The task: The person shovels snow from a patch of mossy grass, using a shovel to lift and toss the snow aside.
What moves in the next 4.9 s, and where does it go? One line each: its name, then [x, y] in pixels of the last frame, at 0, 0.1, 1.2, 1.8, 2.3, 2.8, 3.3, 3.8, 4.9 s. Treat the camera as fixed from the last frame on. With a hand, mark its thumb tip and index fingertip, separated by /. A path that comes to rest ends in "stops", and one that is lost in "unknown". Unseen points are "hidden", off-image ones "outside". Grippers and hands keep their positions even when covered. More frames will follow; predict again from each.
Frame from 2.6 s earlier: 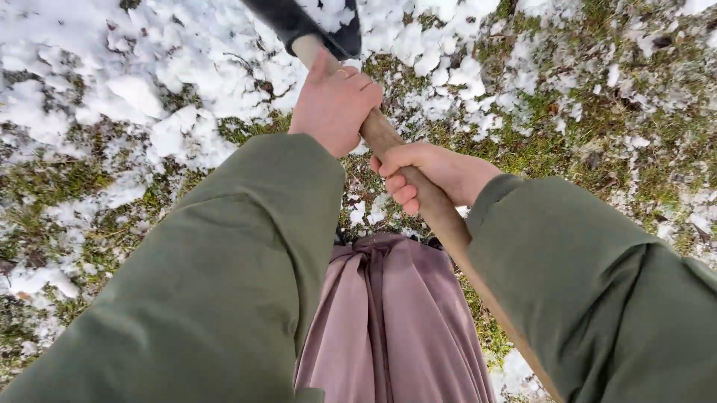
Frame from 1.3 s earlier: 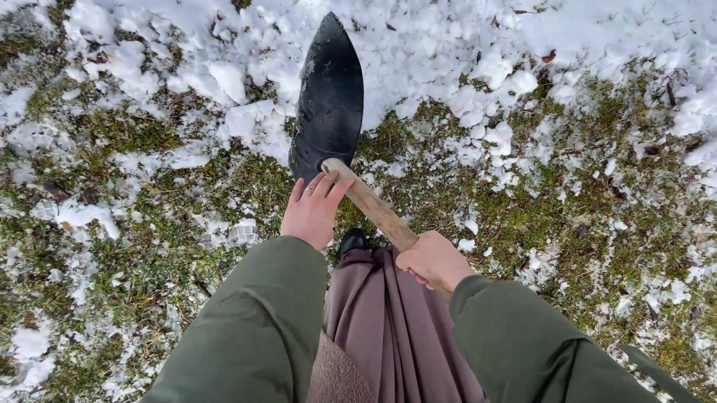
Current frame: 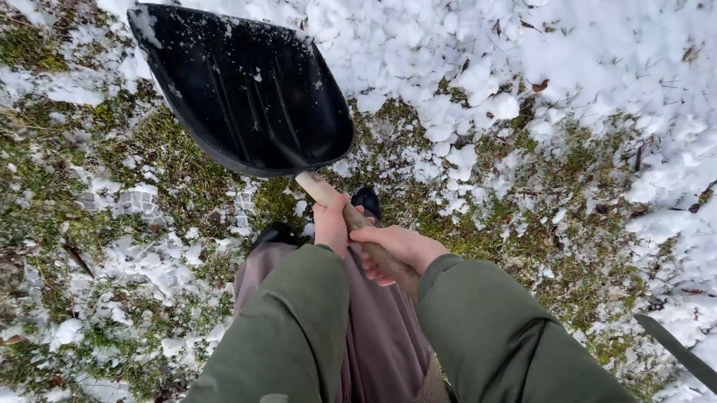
black snow shovel with wooden handle: [286, 151] [300, 158] [385, 190] [459, 143] [488, 186] [414, 231] [404, 190] [406, 135] [516, 143]
left hand: [347, 196]/[330, 199] [359, 202]/[342, 206] [408, 235]/[381, 207] [422, 171]/[443, 148] [447, 240]/[475, 204] [383, 274]/[406, 249] [367, 225]/[396, 201] [380, 174]/[405, 151] [470, 117]/[478, 128]
right hand: [350, 236]/[358, 257] [358, 239]/[363, 256] [392, 271]/[395, 283] [449, 211]/[455, 250] [468, 253]/[470, 279] [419, 292]/[411, 308] [400, 232]/[397, 252] [403, 177]/[404, 196] [521, 179]/[529, 184]

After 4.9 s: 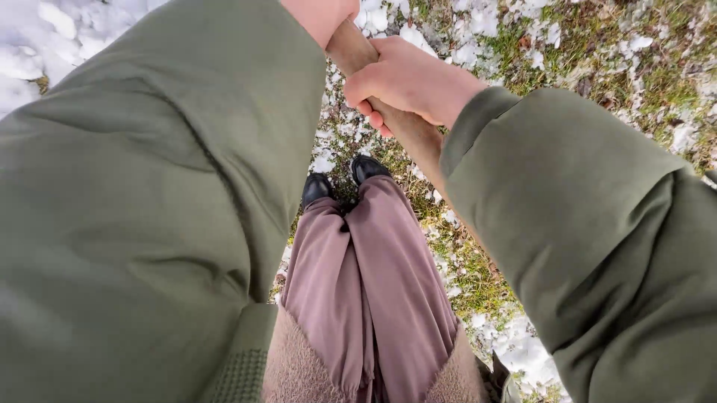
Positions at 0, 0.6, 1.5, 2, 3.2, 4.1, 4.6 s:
black snow shovel with wooden handle: [350, 47] [228, 146] [295, 202] [265, 166] [116, 182] [104, 196] [116, 248]
left hand: [311, 53]/[326, 56] [273, 152]/[286, 158] [345, 204]/[343, 203] [308, 174]/[310, 173] [164, 195]/[169, 187] [142, 355]/[120, 337] [159, 397]/[133, 381]
right hand: [355, 106]/[367, 101] [309, 222]/[318, 231] [330, 244]/[350, 238] [310, 198]/[328, 175] [231, 252]/[228, 242] [255, 249]/[267, 227] [242, 270]/[257, 262]

